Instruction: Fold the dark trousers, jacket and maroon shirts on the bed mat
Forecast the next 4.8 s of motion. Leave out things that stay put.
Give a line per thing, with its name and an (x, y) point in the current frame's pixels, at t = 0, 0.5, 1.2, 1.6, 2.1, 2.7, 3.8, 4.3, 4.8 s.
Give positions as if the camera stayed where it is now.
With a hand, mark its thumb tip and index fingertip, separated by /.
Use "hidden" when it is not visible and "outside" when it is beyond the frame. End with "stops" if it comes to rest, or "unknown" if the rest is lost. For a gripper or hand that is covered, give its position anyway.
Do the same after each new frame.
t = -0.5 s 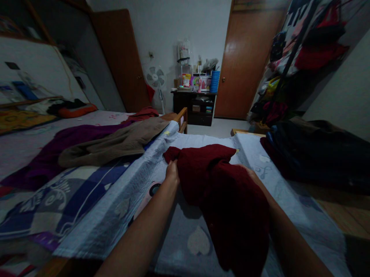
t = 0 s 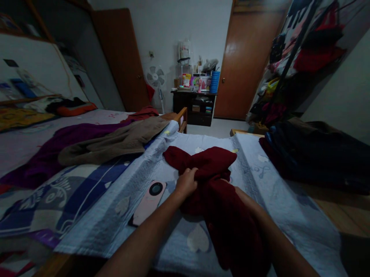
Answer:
maroon button-up shirt: (217, 196) (214, 196) (215, 193) (215, 185) (214, 190) (199, 187) (202, 180) (199, 182) (202, 183)
left hand: (201, 182)/(201, 171) (173, 170)/(171, 161) (182, 158)/(185, 152) (173, 173)/(170, 159) (212, 174)/(209, 159) (167, 173)/(166, 166) (194, 193)/(201, 191) unknown
right hand: (220, 180)/(219, 179) (232, 186)/(224, 181) unknown

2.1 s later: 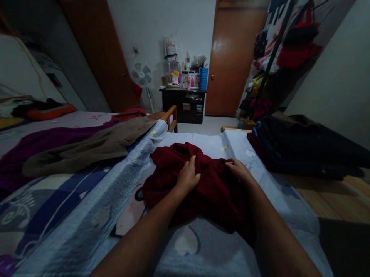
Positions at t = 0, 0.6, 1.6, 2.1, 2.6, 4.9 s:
maroon button-up shirt: (202, 189) (188, 188) (190, 180) (187, 182) (189, 184) (188, 196)
left hand: (200, 173)/(197, 157) (151, 176)/(151, 168) (182, 194)/(190, 192) unknown
right hand: (225, 163)/(224, 162) (224, 166)/(220, 170) (228, 165)/(224, 159) (219, 171)/(220, 159) (205, 176)/(202, 172) (220, 166)/(225, 157)

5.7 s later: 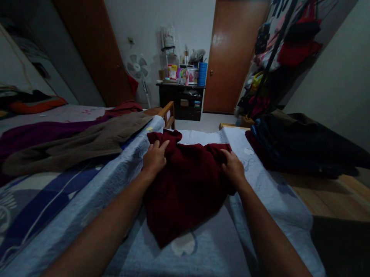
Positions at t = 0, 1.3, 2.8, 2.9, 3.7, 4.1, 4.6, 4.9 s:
maroon button-up shirt: (186, 182) (193, 172) (174, 182) (174, 182) (184, 191) (190, 194) (193, 196) (196, 193)
left hand: (163, 156)/(167, 140) (148, 204)/(159, 204) (208, 198)/(212, 181) (220, 211)/(223, 186) (233, 248)/(247, 218) (210, 147)/(212, 146) (220, 168)/(216, 161) (205, 140)/(204, 140)
right hand: (224, 163)/(220, 150) (248, 160)/(245, 146) (238, 139)/(237, 136) (237, 138)/(235, 135) (237, 134)/(234, 132) (230, 151)/(226, 154) (229, 189)/(227, 194) (237, 173)/(238, 166)

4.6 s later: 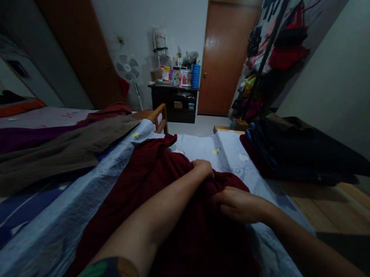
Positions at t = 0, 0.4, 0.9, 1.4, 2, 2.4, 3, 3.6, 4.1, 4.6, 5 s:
maroon button-up shirt: (182, 215) (186, 211) (183, 209) (183, 207) (188, 194) (189, 192) (188, 195) (184, 193) (181, 190) stops
left hand: (213, 178)/(209, 170) (197, 147)/(196, 147) (193, 167)/(198, 153) (196, 170)/(192, 168) (199, 142)/(202, 131) (174, 144)/(170, 136) (188, 173)/(194, 168) (153, 150)/(152, 150) (142, 129)/(139, 125) (142, 159)/(141, 148) (144, 141)/(148, 139)
right hand: (223, 209)/(221, 215) (232, 186)/(233, 177) (229, 158)/(225, 153) (207, 168)/(204, 162) (220, 135)/(219, 138) (207, 144)/(208, 141) (187, 150)/(188, 150) (190, 152)/(189, 153) (195, 148)/(194, 146) (193, 153)/(191, 151) (192, 152)/(191, 152)

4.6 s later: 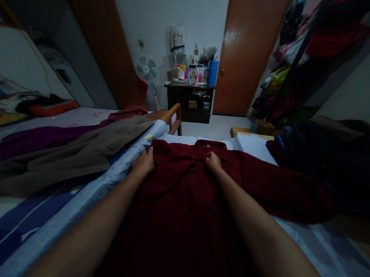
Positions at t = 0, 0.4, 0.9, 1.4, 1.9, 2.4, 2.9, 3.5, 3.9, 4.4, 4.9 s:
maroon button-up shirt: (194, 204) (194, 204) (192, 203) (193, 203) (196, 204) (197, 206) (196, 219) (191, 238) (192, 240) (193, 235) (194, 254)
left hand: (153, 163)/(153, 151) (156, 144)/(161, 142) (166, 146)/(169, 144) (152, 149)/(155, 139) (172, 190)/(176, 176) (165, 160)/(170, 156) (172, 203)/(168, 182) (141, 258)/(157, 230) (141, 262)/(152, 247) outside/(167, 269) (112, 261)/(129, 248)
right hand: (208, 159)/(206, 156) (208, 158)/(206, 157) (207, 159)/(204, 157) (199, 153)/(197, 146) (218, 158)/(216, 156) (216, 161)/(216, 153) (215, 193)/(210, 189) outside/(205, 256) outside/(219, 257) outside outside

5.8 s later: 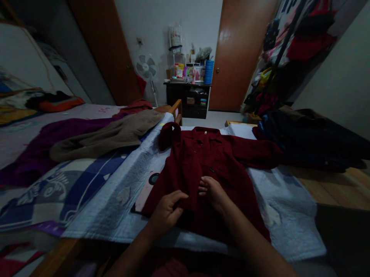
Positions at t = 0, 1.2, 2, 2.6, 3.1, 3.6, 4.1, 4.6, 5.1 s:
maroon button-up shirt: (205, 178) (202, 182) (205, 180) (204, 172) (205, 170) stops
left hand: (181, 208)/(191, 203) (147, 175)/(147, 176) (189, 150)/(194, 149) (183, 139)/(181, 137) (185, 135)/(185, 133) (189, 134)/(187, 126) (198, 140)/(200, 140) (202, 137)/(204, 131) (204, 150)/(203, 144)
right hand: (202, 178)/(200, 177) (218, 177)/(218, 167) (221, 150)/(217, 150) (222, 140)/(218, 141) (222, 137)/(223, 135) (218, 136)/(219, 131) (210, 143)/(209, 142) (205, 143)/(201, 142) (206, 141)/(204, 136)

